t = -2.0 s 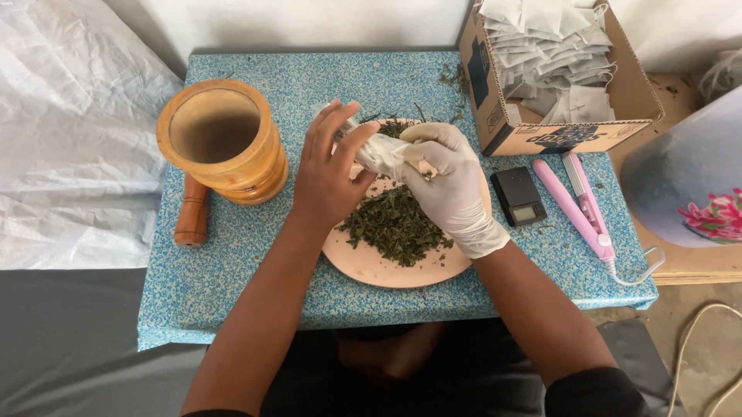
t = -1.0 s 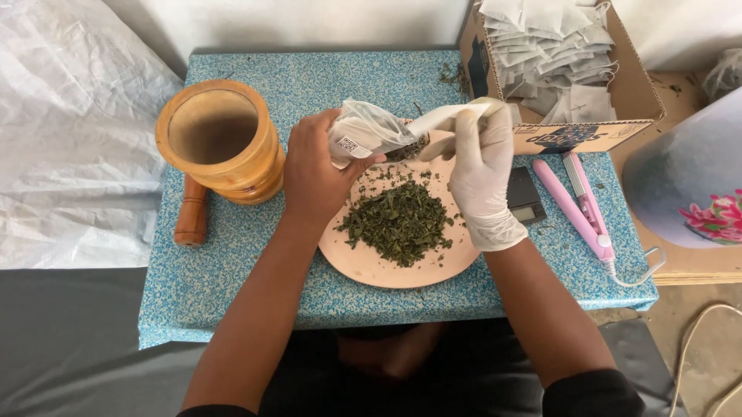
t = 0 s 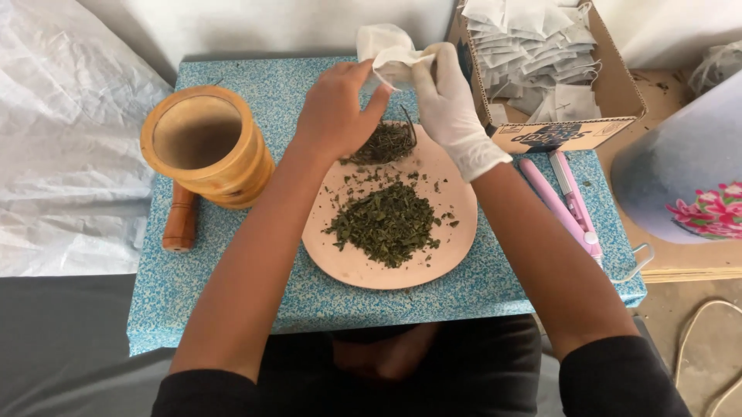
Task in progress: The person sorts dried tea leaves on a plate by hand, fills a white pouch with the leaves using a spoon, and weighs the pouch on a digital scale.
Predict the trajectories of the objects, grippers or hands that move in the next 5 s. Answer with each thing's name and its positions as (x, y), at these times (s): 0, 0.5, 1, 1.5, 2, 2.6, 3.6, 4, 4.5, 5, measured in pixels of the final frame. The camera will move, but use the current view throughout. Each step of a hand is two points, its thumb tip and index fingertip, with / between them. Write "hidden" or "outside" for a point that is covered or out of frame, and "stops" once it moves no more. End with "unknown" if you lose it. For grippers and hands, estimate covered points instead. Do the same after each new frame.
clear plastic packet of empty tea pouches: (384, 50) (386, 62) (381, 75) stops
white drawstring tea pouch: (400, 63) (390, 82) (376, 68) (349, 158) (346, 178) (333, 161) (334, 159) (339, 162) (345, 167) (345, 168)
clear plastic spoon: hidden hidden hidden hidden hidden hidden (438, 148) (431, 154) (412, 158) (409, 162)
left hand: (387, 87)/(371, 59) (378, 94)/(380, 98) (377, 94)/(352, 59) (348, 152)/(342, 142) (359, 170)/(341, 167) (341, 158)/(335, 158) (340, 158)/(337, 155) (349, 165)/(340, 158) (352, 167)/(347, 167) (351, 167)/(346, 166)
right hand: (421, 61)/(420, 66) (400, 76)/(400, 78) (393, 76)/(393, 71) (377, 178)/(360, 167) (379, 170)/(369, 154) (367, 179)/(363, 169) (476, 143)/(462, 134) (461, 133)/(462, 125) (438, 152)/(428, 155) (429, 155)/(421, 154)

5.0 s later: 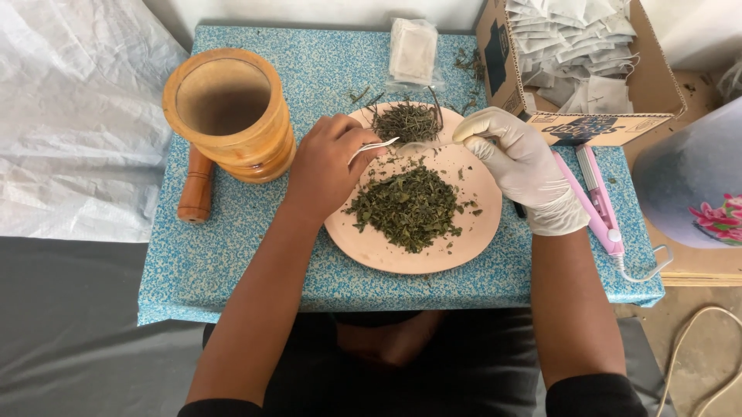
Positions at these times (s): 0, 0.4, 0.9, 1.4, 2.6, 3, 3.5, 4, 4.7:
white drawstring tea pouch: (373, 146) (375, 146) (374, 146) (375, 146) (376, 142) (377, 142) (369, 130) stops
clear plastic spoon: (441, 145) (444, 138) (436, 147) (441, 147) (452, 149) (438, 147) (407, 153) (404, 162) (406, 193)
left hand: (380, 146)/(374, 144) (381, 145)/(375, 144) (381, 145)/(375, 146) (382, 147)/(375, 146) (375, 149)/(379, 140) (377, 144)/(372, 136) (365, 131)/(363, 128) (358, 133)/(364, 126) (369, 133)/(362, 129)
right hand: (463, 138)/(455, 137) (466, 136)/(459, 131) (456, 143)/(450, 136) (453, 142)/(448, 135) (473, 128)/(478, 112) (450, 138)/(453, 129) (418, 149)/(412, 143) (418, 163)/(408, 154) (423, 169)/(412, 170)

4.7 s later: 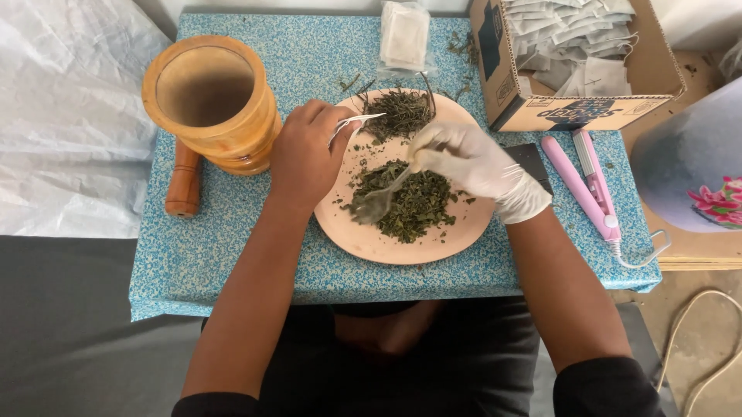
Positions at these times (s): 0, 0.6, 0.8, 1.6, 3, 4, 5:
white drawstring tea pouch: (359, 119) (362, 127) (368, 130) (375, 143) (368, 144) (374, 145) (376, 145)
clear plastic spoon: (398, 182) (442, 153) (452, 115) (413, 125) (423, 125) (466, 130) (455, 128)
left hand: (358, 121)/(351, 117) (363, 130)/(358, 129) (363, 130)/(355, 138) (382, 149)/(371, 144) (383, 156)/(377, 107) (388, 158)/(385, 108) (387, 161)/(381, 101)
right hand: (415, 157)/(403, 158) (469, 123)/(462, 119) (494, 93)/(497, 90) (442, 116)/(436, 110) (442, 123)/(438, 112) (490, 100)/(484, 100) (470, 107)/(477, 84)

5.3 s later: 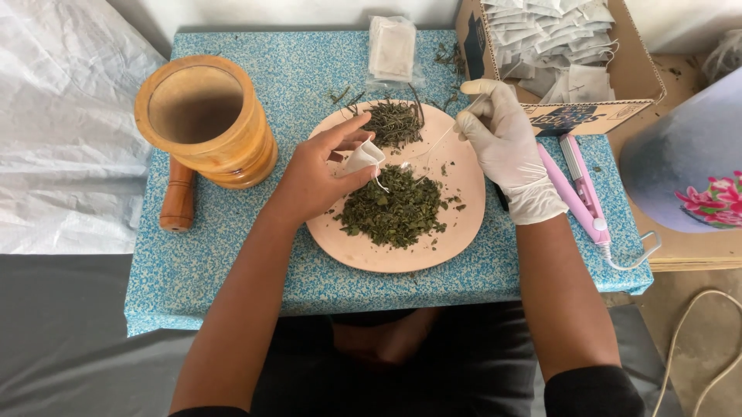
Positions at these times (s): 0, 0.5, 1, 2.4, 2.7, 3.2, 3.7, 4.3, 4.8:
right hand: (459, 114)/(465, 91) (465, 111)/(472, 82) (465, 110)/(474, 78) (455, 112)/(461, 87) (455, 111)/(464, 85) (457, 111)/(465, 85) (460, 107)/(469, 82) stops

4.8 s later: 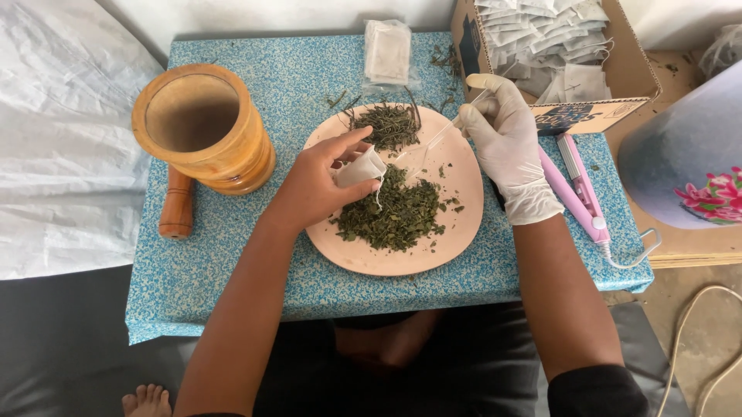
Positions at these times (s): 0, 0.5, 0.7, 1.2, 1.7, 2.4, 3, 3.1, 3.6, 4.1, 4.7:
white drawstring tea pouch: (362, 168) (361, 168) (362, 168) (362, 167) (364, 154) (368, 148) (369, 146) (369, 145) (371, 153) (362, 156) (355, 150)
clear plastic spoon: (442, 133) (445, 128) (445, 121) (429, 130) (409, 140) (446, 116) (447, 111) (447, 109) (415, 134) (404, 140) (439, 115)
left hand: (377, 185)/(370, 128) (376, 185)/(369, 128) (378, 185)/(371, 128) (381, 180)/(371, 125) (379, 167)/(366, 119) (341, 140)/(351, 125) (343, 143)/(352, 131) (345, 144)/(355, 131) (346, 143)/(359, 127) (371, 172)/(362, 118) (373, 170)/(353, 116)
right hand: (461, 107)/(468, 82) (471, 100)/(480, 76) (481, 93)/(496, 69) (457, 113)/(475, 80) (420, 141)/(427, 118) (480, 115)/(518, 85) (488, 109)/(528, 77) (493, 112)/(527, 80) (435, 128)/(451, 97) (417, 139)/(436, 110) (474, 101)/(493, 88)

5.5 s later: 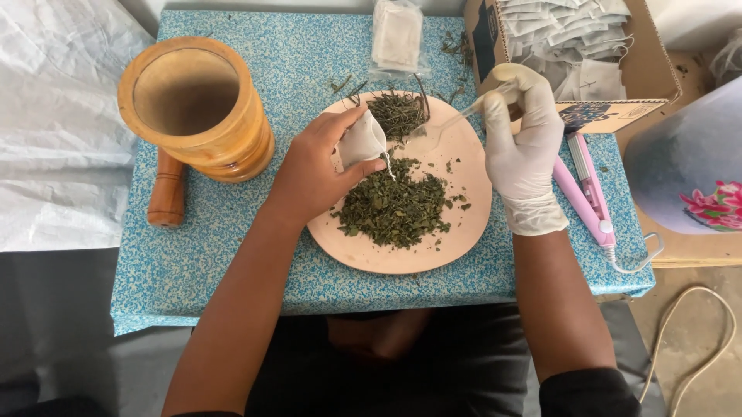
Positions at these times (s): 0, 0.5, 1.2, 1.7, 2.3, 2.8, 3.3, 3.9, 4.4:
white drawstring tea pouch: (362, 140) (361, 140) (360, 141) (362, 142) (362, 142) (365, 146) (368, 149) (370, 147) (378, 151)
clear plastic spoon: (452, 122) (488, 133) (452, 139) (455, 137) (457, 134) (463, 125) (456, 118) (434, 127) (422, 132)
left hand: (382, 166)/(363, 107) (380, 163)/(363, 106) (380, 162)/(364, 106) (382, 164)/(365, 107) (381, 163)/(366, 107) (381, 171)/(370, 115) (385, 173)/(374, 117) (383, 169)/(378, 119) (388, 171)/(384, 120)
right hand: (493, 93)/(500, 72) (521, 88)/(515, 65) (475, 106)/(470, 93) (489, 95)/(486, 83) (493, 91)/(490, 80) (520, 85)/(521, 76) (519, 86)/(520, 80) (471, 103)/(479, 88) (436, 127)/(447, 108)

